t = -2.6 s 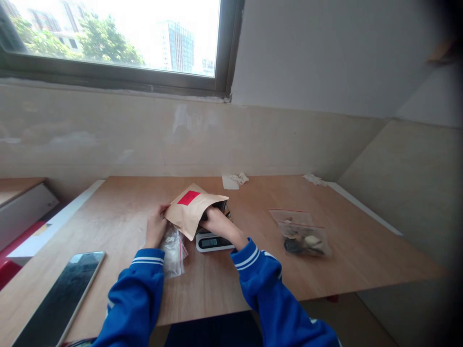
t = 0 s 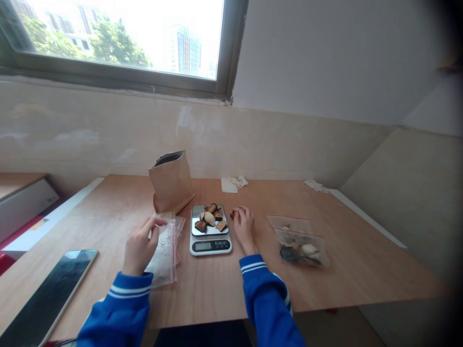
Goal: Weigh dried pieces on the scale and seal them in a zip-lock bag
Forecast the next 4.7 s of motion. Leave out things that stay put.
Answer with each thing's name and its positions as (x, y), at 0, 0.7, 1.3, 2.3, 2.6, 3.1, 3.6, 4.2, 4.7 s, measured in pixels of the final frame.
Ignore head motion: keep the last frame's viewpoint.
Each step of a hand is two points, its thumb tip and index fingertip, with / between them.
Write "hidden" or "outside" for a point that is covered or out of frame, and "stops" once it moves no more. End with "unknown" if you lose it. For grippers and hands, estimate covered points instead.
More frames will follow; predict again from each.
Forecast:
clear zip-lock bag with red seal: (163, 251) (165, 238) (175, 221) stops
small curled dried peel: (233, 215) (233, 215) (233, 215) (233, 215) (233, 215) (233, 215) (235, 212) (201, 227) (201, 226)
dark brown dried peel: (200, 226) (200, 226) (200, 226) (200, 231) hidden hidden hidden (249, 226) (249, 226)
left hand: (157, 228)/(164, 228) (170, 246)/(169, 227) (158, 225)/(159, 217) (159, 223)/(160, 220) (159, 223)/(160, 220) (158, 223)/(161, 218) (158, 222)/(161, 218) stops
right hand: (238, 214)/(232, 212) (227, 223)/(220, 224) (221, 220)/(213, 225) (201, 237)/(200, 229) (227, 220)/(231, 216) (244, 218)/(246, 213) (237, 215)/(237, 208) (203, 231)/(207, 218) (219, 201)/(221, 203)

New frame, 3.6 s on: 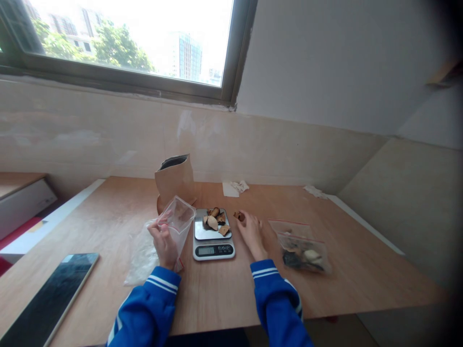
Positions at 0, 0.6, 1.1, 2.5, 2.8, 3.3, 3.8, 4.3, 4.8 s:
small curled dried peel: (239, 216) (205, 231) stops
dark brown dried peel: hidden (252, 230) (252, 230) (252, 230) (252, 229) (231, 226) (216, 229) stops
C-shaped dried peel: (215, 212) (215, 212) (215, 212) (246, 210) (253, 216) stops
right hand: (239, 219)/(239, 212) (206, 235)/(211, 221) (222, 204)/(224, 207) (250, 204)/(249, 206) (253, 223)/(254, 217) (231, 230)/(232, 220) (217, 234)/(216, 227) (240, 235)/(234, 231) (240, 236)/(234, 232)

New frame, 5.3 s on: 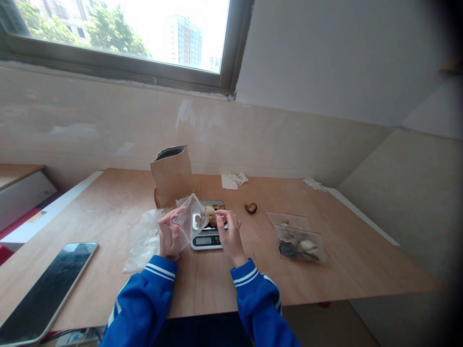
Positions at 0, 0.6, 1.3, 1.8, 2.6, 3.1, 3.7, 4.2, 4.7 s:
clear zip-lock bag with red seal: (186, 221) (176, 216) (178, 218) (180, 221) hidden hidden (179, 219) stops
small curled dried peel: (202, 221) (202, 221) (202, 221) (203, 222) (204, 223) (193, 203) hidden hidden hidden
pale oval dried peel: (210, 211) (210, 211) (210, 211) (210, 211) (210, 211) (209, 212) (208, 214) (191, 204) (180, 219)
left hand: (177, 226)/(176, 218) (163, 218)/(163, 214) (166, 220)/(165, 214) (170, 222)/(169, 215) unknown
right hand: (219, 218)/(215, 215) (226, 220)/(222, 213) (228, 221)/(228, 215) (197, 212)/(195, 197) (203, 228)/(202, 221) (193, 210)/(193, 197) (207, 219)/(204, 209) (194, 206)/(196, 197) (218, 212)/(215, 207)

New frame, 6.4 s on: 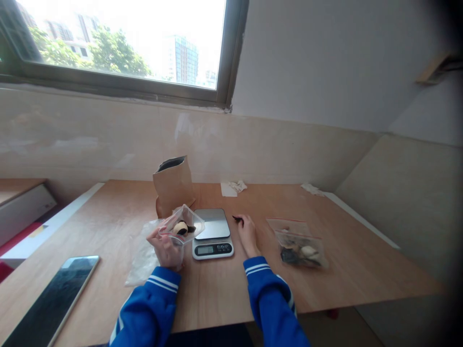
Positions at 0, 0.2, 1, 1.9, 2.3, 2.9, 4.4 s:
clear zip-lock bag with red seal: hidden (177, 229) (206, 251) (212, 261) (215, 261) (216, 259) (212, 261)
pale oval dried peel: hidden (178, 227) (202, 255) (212, 271) (216, 269) (214, 269) (208, 269)
right hand: (242, 220)/(234, 216) (238, 221)/(234, 216) (227, 238)/(218, 240) (237, 246)/(228, 248) (244, 245)/(236, 249) (248, 246)/(240, 248) (232, 248)/(226, 247)

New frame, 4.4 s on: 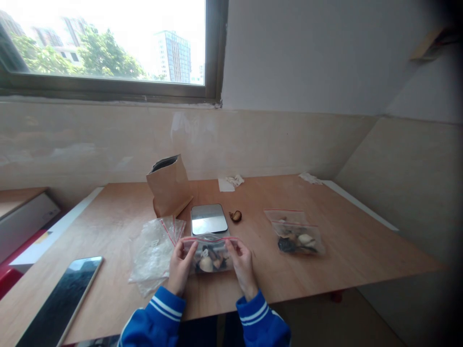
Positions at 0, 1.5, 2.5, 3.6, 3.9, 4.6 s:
left hand: (197, 244)/(197, 241) (201, 247)/(200, 247) (205, 250)/(205, 252) (208, 252)/(208, 254) (209, 252)/(210, 249) (207, 250)/(209, 250)
right hand: (229, 242)/(224, 241) (226, 244)/(225, 244) (221, 247)/(220, 250) (218, 250)/(218, 253) (214, 250)/(214, 244) (218, 247)/(213, 251)

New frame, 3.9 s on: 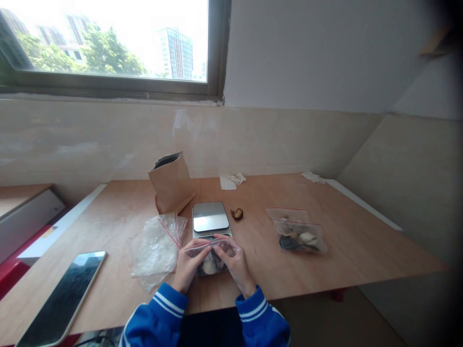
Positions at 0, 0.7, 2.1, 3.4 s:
clear zip-lock bag with red seal: (211, 257) (211, 259) (296, 241) (282, 218)
pale oval dried peel: (209, 266) (209, 267) (300, 248) (283, 223)
left hand: (210, 248)/(211, 245) (208, 246)/(210, 247) (195, 237)/(213, 255) (167, 218)/(150, 212)
right hand: (215, 246)/(215, 240) (219, 243)/(214, 247) (310, 216)/(311, 227) (235, 212)/(232, 206)

